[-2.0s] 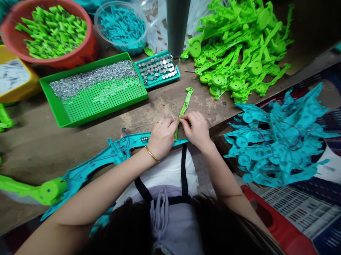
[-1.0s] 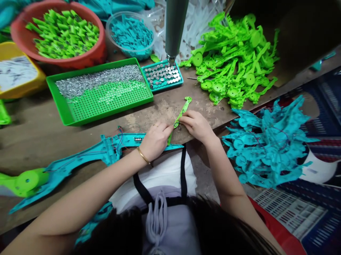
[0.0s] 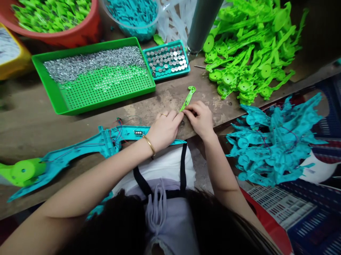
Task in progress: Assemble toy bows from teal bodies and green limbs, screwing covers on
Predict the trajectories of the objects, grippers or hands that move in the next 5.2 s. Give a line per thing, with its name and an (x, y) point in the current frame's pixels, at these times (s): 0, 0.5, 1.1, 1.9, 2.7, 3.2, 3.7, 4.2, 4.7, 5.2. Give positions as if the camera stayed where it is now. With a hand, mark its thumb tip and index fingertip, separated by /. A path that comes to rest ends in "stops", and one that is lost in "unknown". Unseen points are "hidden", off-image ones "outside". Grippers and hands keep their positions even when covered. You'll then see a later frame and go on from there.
green bow limb base half: (185, 105) (184, 103) (183, 109) (178, 117) (176, 118) (173, 119) (163, 114) stops
left hand: (178, 123)/(182, 115) (177, 125)/(182, 113) (178, 125)/(179, 114) (161, 133)/(161, 134) (146, 136)/(151, 133) (145, 138)/(148, 136) (137, 136)/(146, 136) (134, 132)/(144, 135) (131, 134)/(137, 136) (134, 139)/(139, 137)
right hand: (184, 110)/(183, 111) (185, 109)/(183, 110) (187, 111)/(183, 109) (176, 126)/(172, 124) (171, 125)/(173, 120) (169, 129)/(167, 128) (153, 137)/(152, 136) (148, 136)/(148, 136) (147, 122)/(146, 122) (176, 14)/(177, 18)

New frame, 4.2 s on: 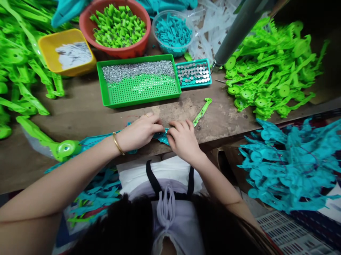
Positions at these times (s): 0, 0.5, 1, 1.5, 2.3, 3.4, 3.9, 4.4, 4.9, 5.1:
translucent curved plastic blade insert: hidden hidden hidden hidden (185, 117) (180, 117) (206, 111) (198, 120) (194, 120) (193, 120)
left hand: (157, 129)/(163, 133) (154, 131)/(158, 133) (156, 135)/(160, 134) (159, 140)/(157, 136) (170, 133)/(170, 133) (163, 132)/(166, 133) (171, 144)/(168, 132) (174, 146)/(168, 132) (174, 144)/(172, 132) (175, 144)/(172, 132)
right hand: (168, 135)/(167, 135) (172, 121)/(170, 121) (206, 39)/(206, 42) (232, 50)/(233, 57) (185, 127)/(186, 127) (183, 125)/(185, 127) (200, 117)/(200, 116) (197, 117)/(198, 117) (192, 118)/(195, 121) (191, 117)/(198, 114)

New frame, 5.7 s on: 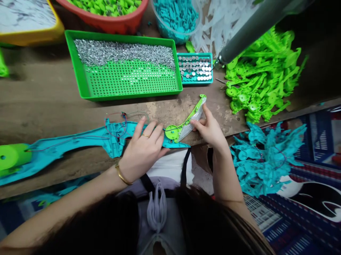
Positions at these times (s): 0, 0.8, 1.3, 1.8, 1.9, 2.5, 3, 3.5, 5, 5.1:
green bow limb cover half: hidden hidden hidden (277, 51) (278, 46) (263, 60) outside (210, 145) (205, 127) (197, 133)
left hand: (168, 146)/(165, 134) (180, 147)/(181, 133) (180, 146)/(182, 133) (180, 146)/(182, 133) (180, 146)/(182, 133) (179, 147)/(182, 133) (182, 149)/(182, 133) (193, 152)/(192, 143) (164, 146)/(160, 132) (164, 146)/(160, 131)
right hand: (190, 121)/(202, 103) (205, 99)/(204, 101) (282, 43)/(290, 43) (281, 58)/(293, 49) (281, 55)/(285, 50) (266, 72)/(259, 66) outside (227, 133)/(231, 118) (187, 132)/(191, 112) (182, 138)/(186, 119)

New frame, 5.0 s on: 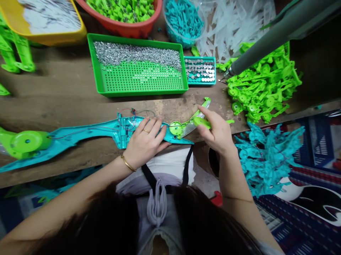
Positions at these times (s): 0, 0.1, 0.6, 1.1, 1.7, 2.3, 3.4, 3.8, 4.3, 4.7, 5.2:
green bow limb cover half: (209, 123) (201, 129) (195, 133) (195, 132) (204, 120) (195, 116) (196, 116) (194, 119) (210, 116) (213, 116) (210, 118)
left hand: (169, 142)/(166, 128) (169, 141)/(166, 127) (169, 142)/(166, 128) (169, 141)/(168, 128) (168, 141)/(167, 128) (170, 141)/(167, 128) (180, 142)/(182, 131) (179, 142)/(182, 131) (205, 126)/(198, 124) (207, 127)/(201, 133) (204, 127)/(198, 129)
right hand: (192, 127)/(196, 109) (188, 133)/(191, 116) (186, 137)/(182, 123) (186, 136)/(182, 123) (191, 126)/(191, 107) (174, 141)/(172, 121) (185, 134)/(182, 114) (204, 102)/(209, 100) (226, 103)/(231, 98) (213, 113)/(211, 112) (206, 121)/(205, 116)

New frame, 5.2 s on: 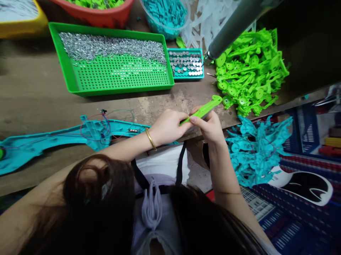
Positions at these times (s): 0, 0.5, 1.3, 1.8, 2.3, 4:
teal toy bow body with wiring: (95, 133) (93, 133) (91, 130) (91, 127) (96, 128) (98, 116)
green bow limb cover half: (198, 114) (199, 118) (201, 123) (211, 126) (210, 122) (201, 110)
left hand: (192, 123)/(188, 126) (184, 131)/(177, 129) (175, 134)/(169, 129) (174, 133)/(165, 128) (175, 134)/(166, 129) (178, 127)/(167, 122)
right hand: (193, 117)/(193, 112) (182, 126)/(184, 122) (176, 133)/(182, 127) (175, 133)/(178, 126) (173, 140)/(174, 130) (197, 119)/(191, 110)

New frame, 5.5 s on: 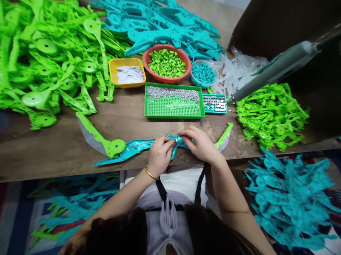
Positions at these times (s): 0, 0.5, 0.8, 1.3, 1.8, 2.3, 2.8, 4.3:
teal toy bow body with wiring: (172, 144) (180, 144) (184, 149) (177, 143) (169, 141) stops
translucent curved plastic blade insert: (225, 141) (228, 144) (231, 145) (226, 144) (221, 144) stops
left hand: (173, 144)/(176, 141) (177, 145)/(181, 144) (181, 140)/(187, 138) (180, 149)/(181, 145) (179, 149)/(181, 147) (159, 150)/(163, 145) (181, 142)/(178, 140) (181, 148)/(179, 148)
right hand: (183, 137)/(176, 135) (190, 152)/(183, 149) (189, 154)/(181, 151) (186, 136)/(179, 134) (178, 137)/(175, 137) (186, 132)/(182, 132) (185, 132)/(181, 131) (178, 139)/(177, 139)

